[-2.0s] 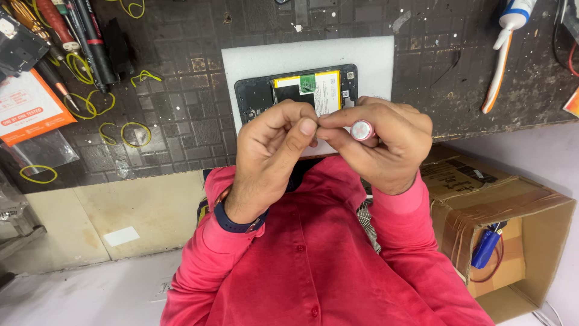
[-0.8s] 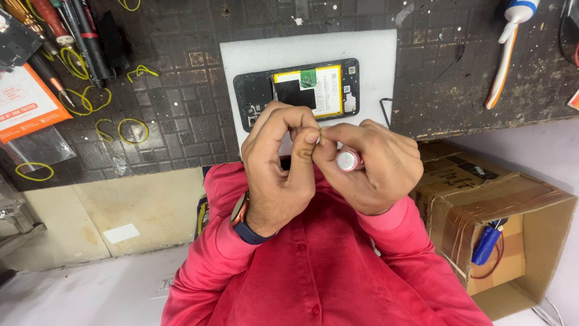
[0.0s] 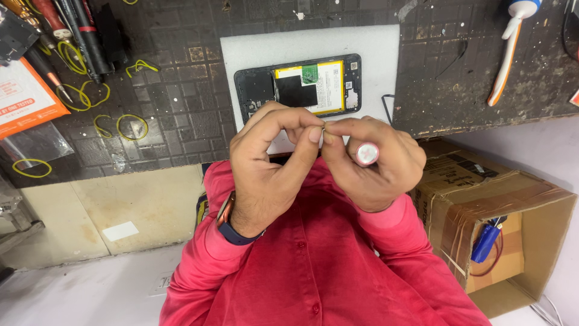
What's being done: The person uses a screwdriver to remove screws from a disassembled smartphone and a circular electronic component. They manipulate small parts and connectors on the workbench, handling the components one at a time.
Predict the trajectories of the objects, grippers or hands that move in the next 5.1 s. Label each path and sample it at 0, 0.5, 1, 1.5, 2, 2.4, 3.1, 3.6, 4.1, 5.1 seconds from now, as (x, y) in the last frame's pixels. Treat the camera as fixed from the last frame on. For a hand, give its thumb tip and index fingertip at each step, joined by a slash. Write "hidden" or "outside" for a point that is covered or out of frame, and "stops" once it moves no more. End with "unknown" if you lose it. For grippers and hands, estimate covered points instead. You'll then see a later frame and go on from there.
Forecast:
red precision screwdriver: (365, 154) (366, 148) (361, 148) (384, 155) (512, 122) (440, 149) (413, 142) (416, 146) (417, 121) (265, 78)
tiny screw: (324, 128) (325, 128) (326, 129) (321, 127) (312, 134) (321, 137) (322, 144) (326, 136) (330, 134) hidden
left hand: (317, 128)/(314, 121) (319, 131)/(315, 125) (323, 130)/(317, 125) (314, 132)/(315, 125) (302, 133)/(315, 141) (313, 137)/(320, 141) (316, 141)/(319, 145) (319, 137)/(321, 135) (312, 139)/(319, 128) (275, 134)/(203, 69)
right hand: (328, 126)/(338, 126) (330, 127)/(344, 128) (326, 126)/(344, 128) (366, 135)/(372, 145) (492, 126)/(482, 116) (418, 151)/(492, 124) (374, 144)/(521, 134) (373, 139)/(520, 145) (381, 125)/(518, 92) (256, 96)/(288, 38)

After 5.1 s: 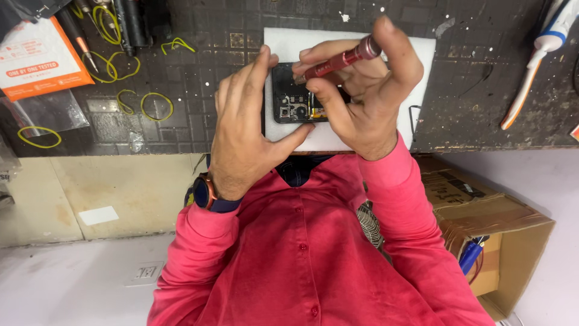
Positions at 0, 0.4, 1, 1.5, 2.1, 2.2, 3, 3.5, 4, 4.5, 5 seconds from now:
red precision screwdriver: (333, 63) (341, 84) (333, 85) (331, 88) (337, 83) (333, 91) (333, 94) hidden hidden hidden hidden
left hand: (309, 126)/(261, 46) (307, 126)/(265, 51) (308, 125)/(268, 53) (308, 125)/(270, 55) (308, 125)/(270, 59) unknown
right hand: (309, 82)/(385, 23) (324, 95)/(378, 55) (316, 97)/(359, 56) (315, 97)/(353, 56) (320, 96)/(371, 59) (314, 100)/(354, 63) (332, 92)/(335, 78) (311, 104)/(312, 92) (319, 105)/(340, 70) (321, 100)/(355, 76) (312, 107)/(357, 95)

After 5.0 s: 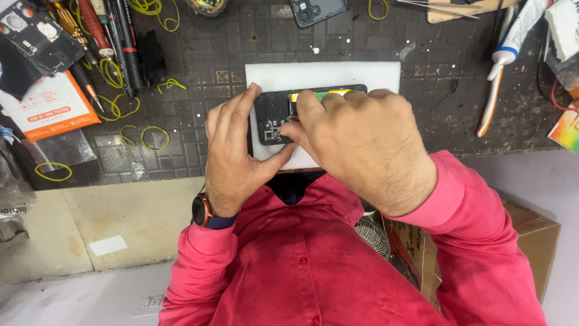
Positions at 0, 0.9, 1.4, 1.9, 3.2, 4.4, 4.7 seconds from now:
red precision screwdriver: hidden hidden hidden hidden (330, 100) (443, 36) (440, 37)
right hand: (289, 132)/(328, 119) (286, 129)/(316, 118) (285, 120)/(315, 112) (302, 145)/(304, 130) (312, 110)/(347, 71) (435, 32)/(471, 33) (440, 30)/(480, 21)

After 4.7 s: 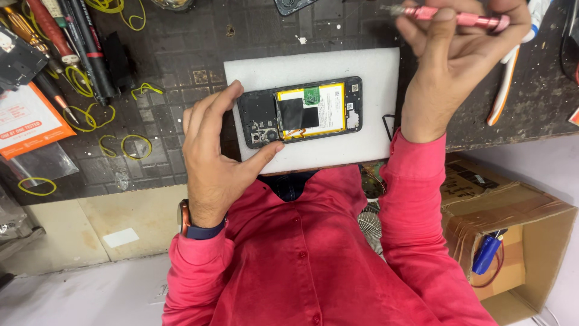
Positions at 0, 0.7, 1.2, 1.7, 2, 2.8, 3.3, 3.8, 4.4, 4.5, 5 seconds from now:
red precision screwdriver: (445, 16) (311, 105) (311, 105) (312, 107) (312, 107) (305, 113) stops
left hand: (277, 145)/(237, 87) (265, 127)/(248, 116) (257, 125)/(249, 119) (257, 125)/(248, 122) (258, 126)/(249, 121) (222, 141)/(233, 116) stops
right hand: (445, 9)/outside (292, 103)/(336, 72) (296, 109)/(337, 81) (296, 107)/(337, 78) (292, 105)/(335, 75) (291, 114)/(327, 86) (289, 116)/(323, 88) (288, 119)/(321, 96) stops

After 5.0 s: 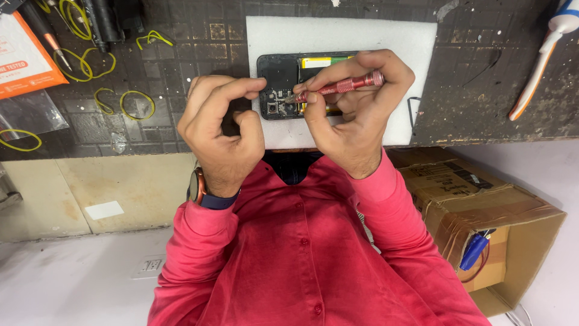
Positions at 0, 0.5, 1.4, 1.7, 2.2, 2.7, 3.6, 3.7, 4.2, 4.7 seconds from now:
red precision screwdriver: (332, 88) (329, 89) hidden hidden hidden hidden (339, 73) stops
right hand: (309, 91)/(360, 64) (308, 92)/(356, 65) (267, 138)/(243, 111) (267, 133)/(247, 116) (291, 116)/(303, 96) (280, 104)/(301, 94) (332, 74)/(379, 35) (330, 75)/(377, 35) (331, 74)/(378, 34) (324, 74)/(371, 37)

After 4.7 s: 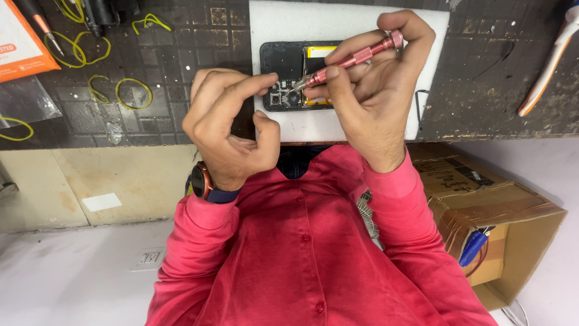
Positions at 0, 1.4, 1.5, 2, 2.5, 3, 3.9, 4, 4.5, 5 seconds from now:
red precision screwdriver: (346, 63) (340, 73) (339, 72) (329, 73) (318, 74) (305, 76) (348, 55) (350, 54) (351, 54) (371, 55)
left hand: (256, 112)/(267, 76) (254, 114)/(268, 79) (254, 114)/(268, 79) (253, 114)/(268, 79) (248, 113)/(255, 81) (252, 108)/(263, 77) (288, 96)/(285, 89) (287, 94)/(285, 89) (285, 94)/(283, 89) (282, 100)/(282, 94)
right hand: (332, 65)/(383, 26) (323, 74)/(375, 33) (324, 75)/(374, 36) (305, 105)/(306, 88) (280, 104)/(258, 58) (300, 85)/(308, 44) (329, 55)/outside (330, 55)/outside (332, 54)/outside (352, 56)/(426, 8)

